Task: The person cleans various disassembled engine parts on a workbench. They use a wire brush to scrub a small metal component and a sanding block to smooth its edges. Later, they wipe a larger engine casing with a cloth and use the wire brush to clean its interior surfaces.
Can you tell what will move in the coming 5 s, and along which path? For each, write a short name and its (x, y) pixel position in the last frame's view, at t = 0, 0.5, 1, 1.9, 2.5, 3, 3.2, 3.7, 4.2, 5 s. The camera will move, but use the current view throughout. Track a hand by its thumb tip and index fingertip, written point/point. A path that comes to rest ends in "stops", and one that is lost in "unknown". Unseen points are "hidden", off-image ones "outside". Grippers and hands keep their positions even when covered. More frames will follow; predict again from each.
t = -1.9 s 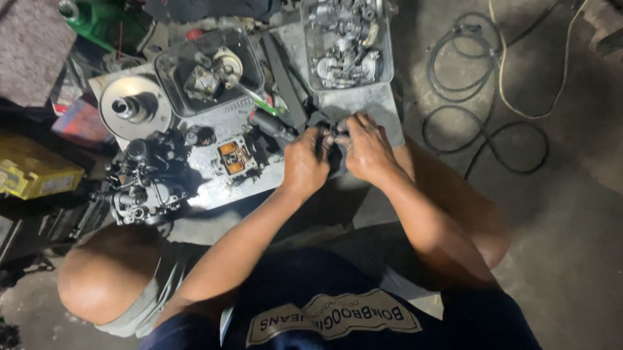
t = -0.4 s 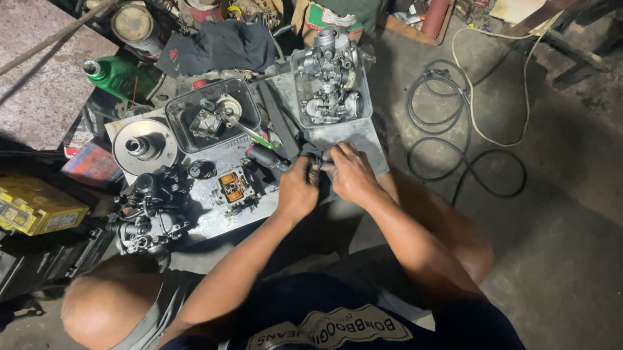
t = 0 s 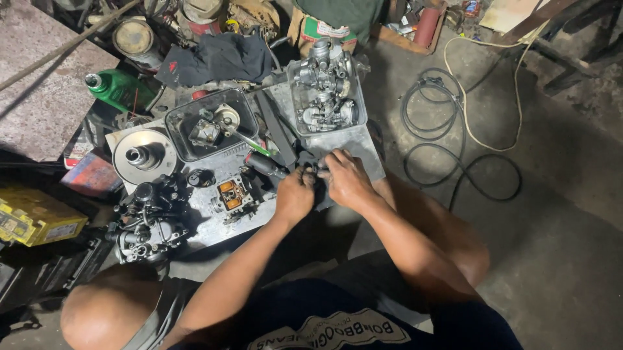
left hand: (308, 173)/(311, 177) (310, 173)/(310, 175) (313, 174)/(311, 174) (308, 176)/(311, 175) (299, 174)/(309, 184) (304, 174)/(315, 185) (297, 169)/(308, 183) (249, 173)/(259, 188) (218, 219)/(198, 190) (229, 217)/(211, 186)
right hand: (326, 174)/(327, 168) (331, 174)/(328, 169) (327, 175)/(329, 170) (318, 173)/(329, 169) (335, 156)/(345, 154) (326, 150)/(330, 145) (306, 161)/(309, 162) (260, 186)/(253, 179) (230, 179)/(220, 173) (227, 192)/(221, 187)

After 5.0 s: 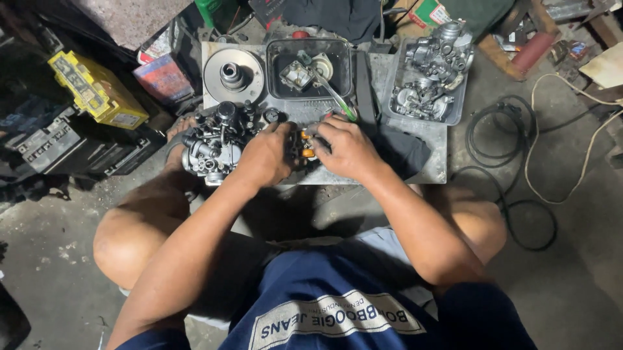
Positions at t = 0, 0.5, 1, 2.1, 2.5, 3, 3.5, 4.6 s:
left hand: (295, 165)/(288, 129) (284, 167)/(288, 133) (285, 162)/(282, 147) (282, 162)/(279, 155) (282, 154)/(280, 153) (284, 165)/(286, 142) (283, 163)/(284, 147) (286, 164)/(282, 148)

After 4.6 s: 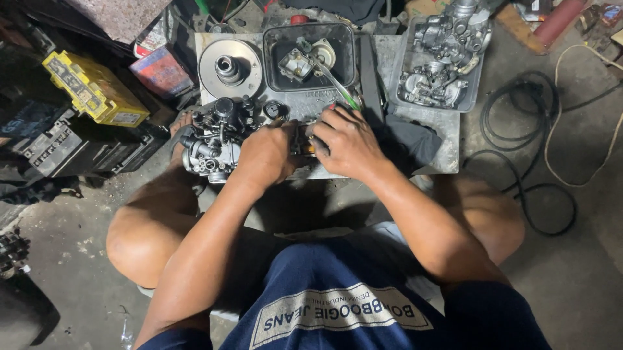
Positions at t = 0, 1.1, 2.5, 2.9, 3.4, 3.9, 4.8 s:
left hand: (289, 161)/(285, 144) (290, 160)/(288, 141) (298, 162)/(291, 125) (297, 165)/(291, 127) (295, 167)/(287, 130) (284, 171)/(286, 129) (285, 169)/(286, 124)
right hand: (313, 143)/(317, 137) (314, 145)/(316, 135) (313, 139)/(309, 131) (310, 142)/(308, 128) stops

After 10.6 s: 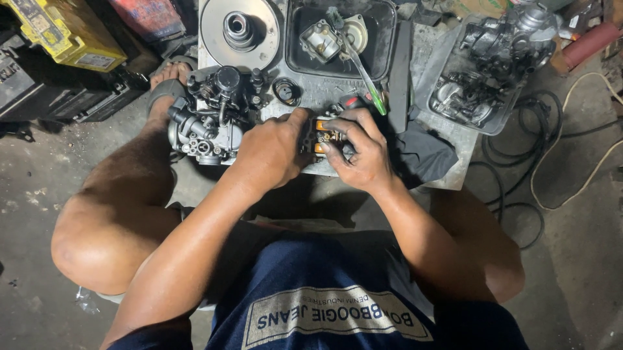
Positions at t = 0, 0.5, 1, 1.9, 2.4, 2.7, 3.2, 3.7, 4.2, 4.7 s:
right hand: (325, 142)/(326, 126) (329, 138)/(325, 131) (326, 139)/(324, 122) (328, 138)/(324, 130) (323, 137)/(327, 130) (323, 141)/(325, 120) (326, 137)/(324, 131) (326, 137)/(326, 131) (326, 138)/(333, 139) (360, 122)/(365, 121)

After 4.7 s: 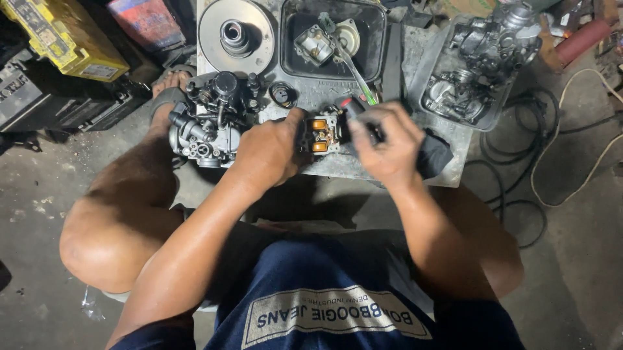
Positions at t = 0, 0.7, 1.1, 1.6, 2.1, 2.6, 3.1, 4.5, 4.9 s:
left hand: (289, 167)/(295, 117) (290, 166)/(295, 114) (292, 167)/(295, 114) (291, 166)/(296, 115) (291, 165)/(296, 112) (295, 161)/(297, 111) (295, 162)/(299, 114) (295, 163)/(294, 122) (319, 161)/(290, 131)
right hand: (352, 120)/(358, 120) (391, 124)/(406, 115) (386, 119)/(400, 117) (330, 144)/(331, 126) (321, 137)/(320, 133) (320, 135)/(324, 134) (316, 135)/(326, 135) (344, 138)/(341, 123) (335, 134)/(334, 112)

